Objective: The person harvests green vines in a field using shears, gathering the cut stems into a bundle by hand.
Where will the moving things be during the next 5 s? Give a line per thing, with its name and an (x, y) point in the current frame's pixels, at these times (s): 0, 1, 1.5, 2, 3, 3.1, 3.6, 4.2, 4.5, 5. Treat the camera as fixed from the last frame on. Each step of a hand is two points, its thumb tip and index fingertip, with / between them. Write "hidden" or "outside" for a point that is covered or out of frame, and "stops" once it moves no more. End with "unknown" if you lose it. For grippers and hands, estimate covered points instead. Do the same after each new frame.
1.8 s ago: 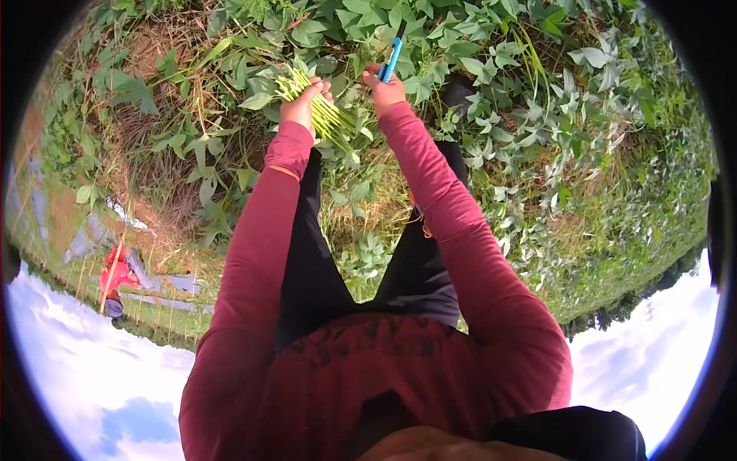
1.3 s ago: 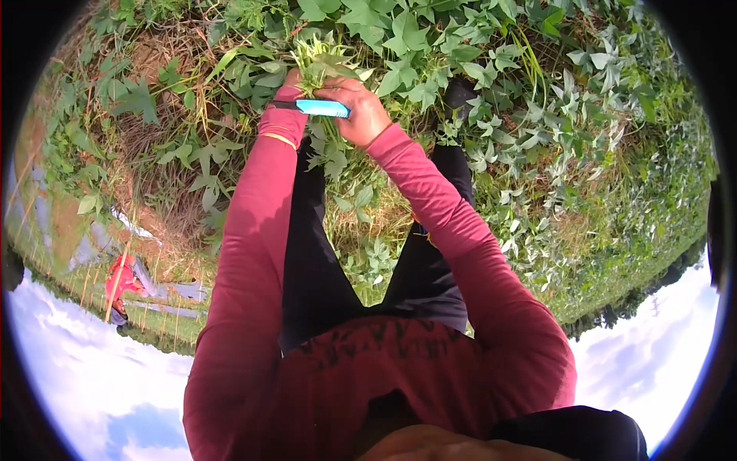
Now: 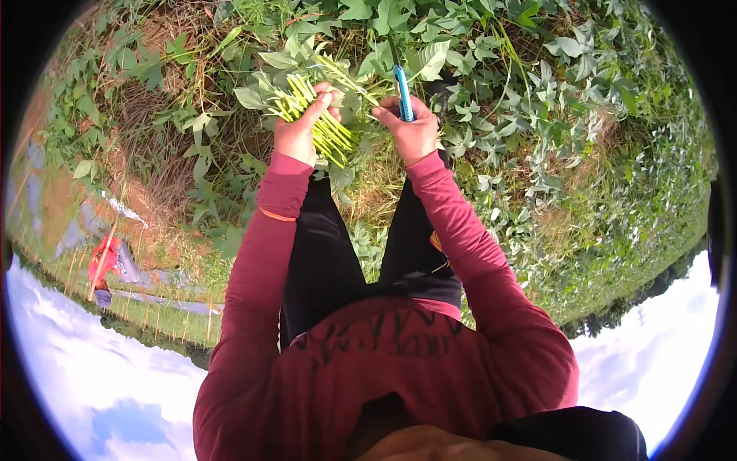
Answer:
blue utility knife: (402, 88) (365, 109) (342, 124) (346, 110) (445, 137) (486, 108) (446, 42) (524, 134) (464, 154) (454, 110)
bundle of green vine stems: (313, 115) (308, 120) (296, 127) (259, 132) (396, 94) (393, 95) (398, 117) (378, 133) (433, 127) (395, 133)
left hand: (324, 100)/(323, 90) (320, 91)/(317, 81) (301, 101)/(299, 80) (262, 113)/(251, 99) (404, 64)/(404, 62) (391, 60)/(392, 58) (413, 105)/(411, 103) (392, 111)/(392, 107) (448, 117)/(444, 104) (412, 114)/(411, 106)
right hand: (378, 110)/(385, 105) (374, 122)/(374, 111) (351, 134)/(345, 125) (339, 119)/(340, 113) (442, 127)/(440, 109) (472, 111)/(475, 104) (432, 54)/(433, 54) (505, 145)/(508, 136) (467, 164)/(473, 152) (439, 133)/(437, 129)

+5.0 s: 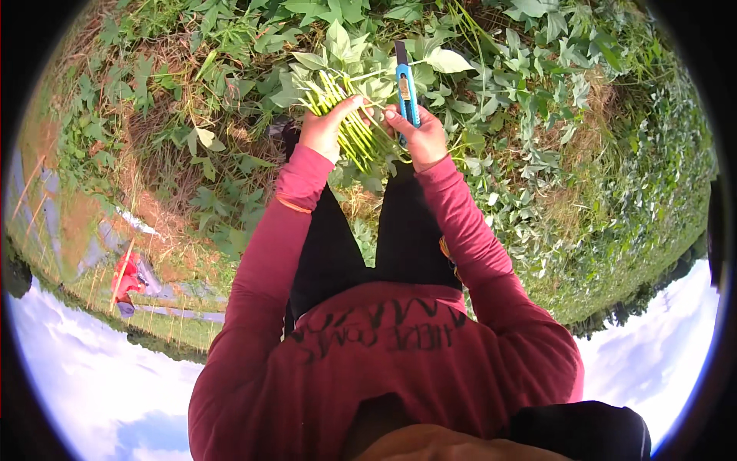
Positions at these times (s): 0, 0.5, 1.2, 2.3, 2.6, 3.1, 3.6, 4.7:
blue utility knife: (407, 90) (445, 70) (232, 28) (134, 100) (182, 124) (139, 219) (115, 216) (126, 176)
bundle of green vine stems: (347, 120) (337, 120) (245, 234) (221, 215) (230, 210) (243, 219) (241, 238) (171, 230)
left hand: (359, 100)/(360, 93) (319, 91)/(329, 86) (244, 221)/(252, 221) (233, 219)/(240, 224) (244, 215)/(251, 221) (251, 222)/(261, 223) (240, 239)/(250, 235) (159, 232)/(161, 221)
right hand: (394, 114)/(393, 112) (422, 76)/(423, 73) (234, 54)/(236, 34) (137, 95)/(130, 96) (190, 117)/(188, 115) (133, 202)/(128, 214) (120, 216)/(116, 221) (130, 177)/(129, 166)

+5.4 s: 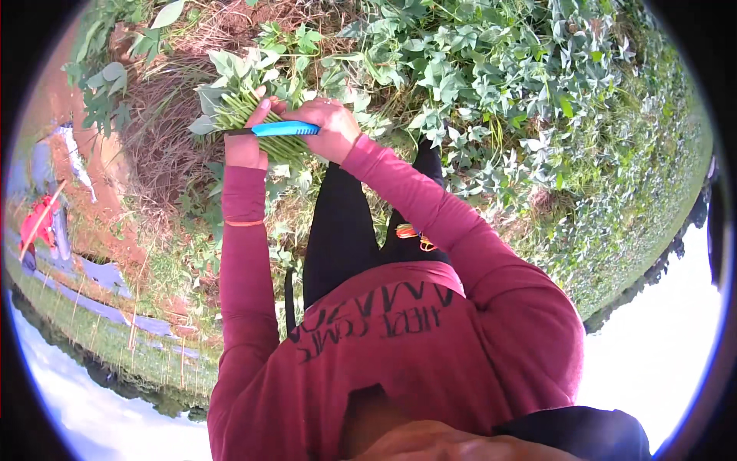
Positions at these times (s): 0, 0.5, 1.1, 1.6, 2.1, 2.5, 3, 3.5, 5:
blue utility knife: (280, 129) (374, 60) (508, 119) (494, 91) (438, 117) (430, 18) (451, 144) (495, 213) (510, 169)
bundle of green vine stems: (263, 122) (340, 127) (463, 131) (455, 140) (430, 108) (344, 166) (343, 109) (353, 73) (412, 123)
left hand: (259, 107)/(257, 96) (354, 108)/(349, 103) (474, 105)/(473, 107) (471, 122)/(466, 124) (436, 94)/(431, 85) (361, 169)/(357, 165) (365, 98)/(359, 98) (373, 42)/(363, 45) (433, 104)/(429, 105)
right hand: (305, 119)/(292, 111) (409, 74)/(402, 68) (506, 120)/(503, 125) (491, 93)/(480, 89) (447, 133)/(450, 106) (428, 26)/(431, 15) (460, 145)/(457, 132) (496, 208)/(496, 194) (491, 158)/(492, 159)

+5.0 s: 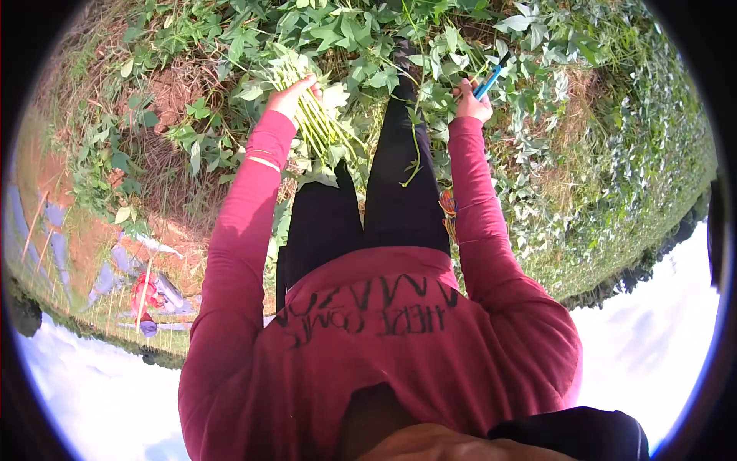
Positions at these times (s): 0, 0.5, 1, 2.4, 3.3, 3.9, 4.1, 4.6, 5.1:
blue utility knife: (488, 80) (364, 89) (262, 154) (247, 150) (247, 98) (468, 68) (501, 97) (513, 143) (551, 86)
bundle of green vine stems: (311, 113) (228, 122) (287, 108) (244, 153) (160, 215) (267, 178) (274, 163) (266, 221) (275, 183)
left hand: (318, 80)/(321, 79) (254, 115)/(248, 99) (308, 108)/(306, 106) (237, 138)/(235, 123) (161, 204)/(159, 196) (279, 171)/(277, 167) (302, 181)/(286, 184) (294, 229)/(288, 230) (329, 218)/(322, 218)
right hand: (453, 79)/(459, 77) (366, 109)/(367, 99) (287, 165)/(288, 156) (263, 147)/(242, 142) (240, 126)/(238, 124) (464, 86)/(473, 80) (497, 110)/(506, 102) (511, 156)/(515, 159) (548, 97)/(553, 99)

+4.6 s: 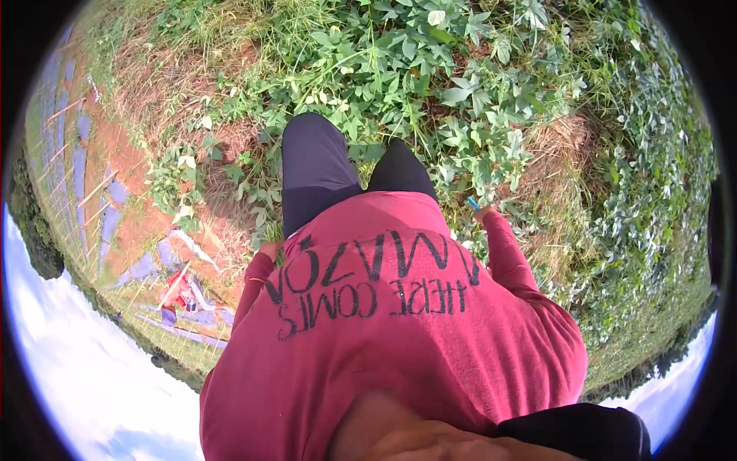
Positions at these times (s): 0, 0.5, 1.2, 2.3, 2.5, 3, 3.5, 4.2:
blue utility knife: (473, 204) (500, 147) (389, 59) (313, 74) (303, 78) (359, 31) (327, 14) (308, 44)
bundle of green vine stems: (269, 234) (275, 211) (287, 172) (259, 98) (311, 73) (291, 85) (275, 103) (245, 186)
left hand: (284, 243)/(283, 245) (307, 241)/(305, 243) (302, 171)/(302, 171) (265, 84)/(265, 88) (317, 62)/(314, 73) (297, 73)/(307, 76) (280, 97)/(282, 95) (261, 189)/(262, 186)
right hand: (469, 215)/(478, 219) (494, 158)/(506, 158) (391, 73)/(396, 74) (311, 78)/(305, 74) (307, 83)/(295, 77) (357, 37)/(369, 40) (315, 28)/(315, 25) (299, 52)/(298, 49)

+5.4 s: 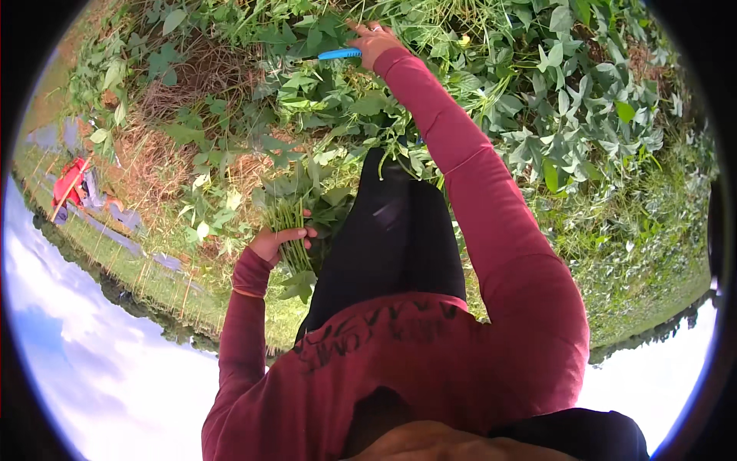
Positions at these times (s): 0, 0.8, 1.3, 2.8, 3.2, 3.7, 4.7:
blue utility knife: (336, 54) (494, 16) (509, 70) (520, 217) (406, 259) (445, 265) hidden
bundle of green vine stems: (290, 228) (377, 68) (414, 125) (459, 257) (337, 262) (278, 257) (270, 241)
left hand: (300, 230)/(304, 213) (407, 54)/(407, 44) (422, 149)/(412, 130) (461, 272)/(472, 210) (348, 271)/(347, 241) (307, 264)/(308, 228) (296, 244)/(275, 225)
right hand: (366, 54)/(351, 44) (491, 23)/(508, 38) (489, 72)/(485, 62) (496, 216)/(504, 211) (401, 271)/(406, 264) (436, 273)/(439, 268) outside

